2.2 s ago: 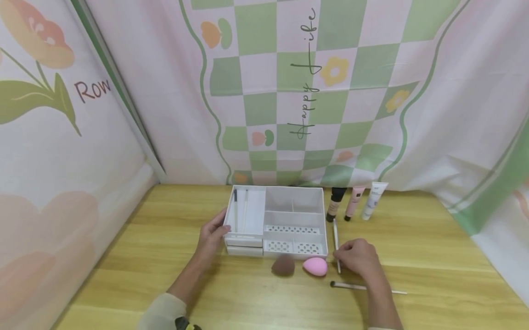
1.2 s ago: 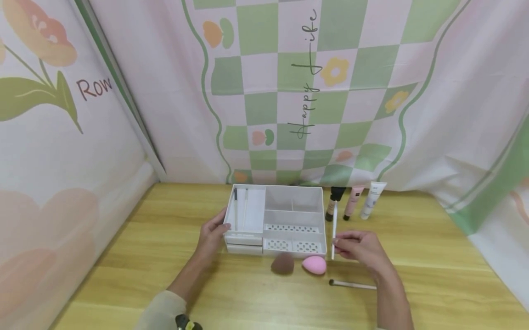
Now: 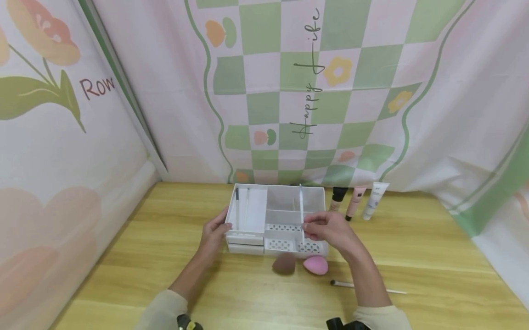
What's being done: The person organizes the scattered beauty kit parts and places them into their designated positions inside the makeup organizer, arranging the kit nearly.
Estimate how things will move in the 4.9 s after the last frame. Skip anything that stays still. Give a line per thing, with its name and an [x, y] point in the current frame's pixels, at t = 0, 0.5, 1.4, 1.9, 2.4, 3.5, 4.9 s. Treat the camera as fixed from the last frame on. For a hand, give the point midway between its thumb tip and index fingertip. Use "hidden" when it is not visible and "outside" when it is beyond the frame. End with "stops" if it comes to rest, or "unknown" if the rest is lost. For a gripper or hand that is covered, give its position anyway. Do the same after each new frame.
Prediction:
slim white makeup brush with pale tip: [302, 215] [291, 212] [278, 210] [265, 208] [260, 206] [254, 210] [251, 211]
right hand: [314, 225] [303, 222] [289, 219] [277, 217] [272, 214] [265, 215] [266, 215]

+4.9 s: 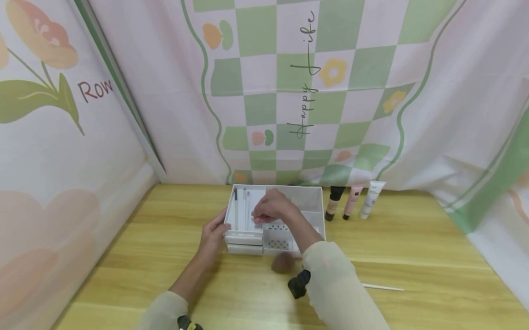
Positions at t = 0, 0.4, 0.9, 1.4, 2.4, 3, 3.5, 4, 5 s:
white makeup brush with dark bristles: [371, 286] [371, 286] [371, 286] [371, 286] [371, 286] [371, 286] [359, 283] stops
right hand: [264, 215] [265, 214] [280, 210] [297, 209] [340, 237] [363, 262] [368, 282] [371, 288] [369, 289]

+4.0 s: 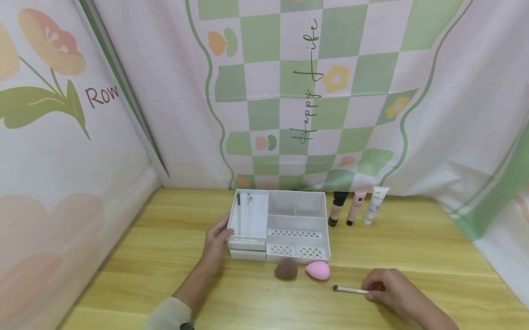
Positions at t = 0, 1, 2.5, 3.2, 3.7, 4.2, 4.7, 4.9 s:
white makeup brush with dark bristles: [365, 291] [365, 292] [352, 267] [324, 243] [312, 229] [300, 217] [295, 217] [294, 219]
right hand: [375, 295] [374, 296] [362, 272] [335, 245] [322, 230] [310, 219] [305, 219] [304, 221]

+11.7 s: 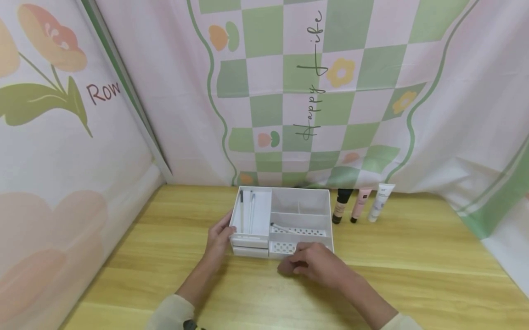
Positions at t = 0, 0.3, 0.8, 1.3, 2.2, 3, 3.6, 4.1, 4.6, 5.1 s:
brown makeup sponge: [288, 267] [288, 267] [288, 267] [289, 270] [290, 243] [286, 244] stops
right hand: [302, 268] [303, 267] [302, 268] [302, 272] [304, 245] [299, 247] [298, 248] [301, 247] [310, 248] [326, 255]

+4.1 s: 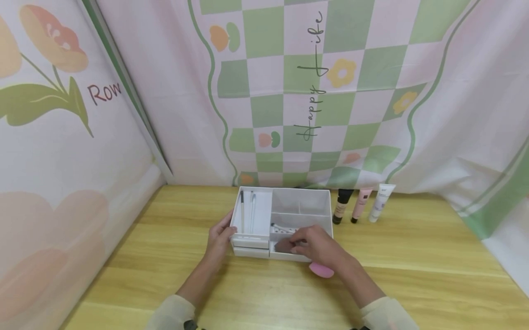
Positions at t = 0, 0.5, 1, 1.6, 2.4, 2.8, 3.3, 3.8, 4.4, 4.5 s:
pink makeup sponge: [322, 270] [322, 270] [322, 270] [321, 268] [321, 269] [322, 269] [323, 264] [322, 254] [313, 246] [313, 246]
right hand: [302, 248] [311, 248] [327, 255] [337, 266] [336, 272] [337, 272] [338, 267] [338, 256] [328, 248] [328, 248]

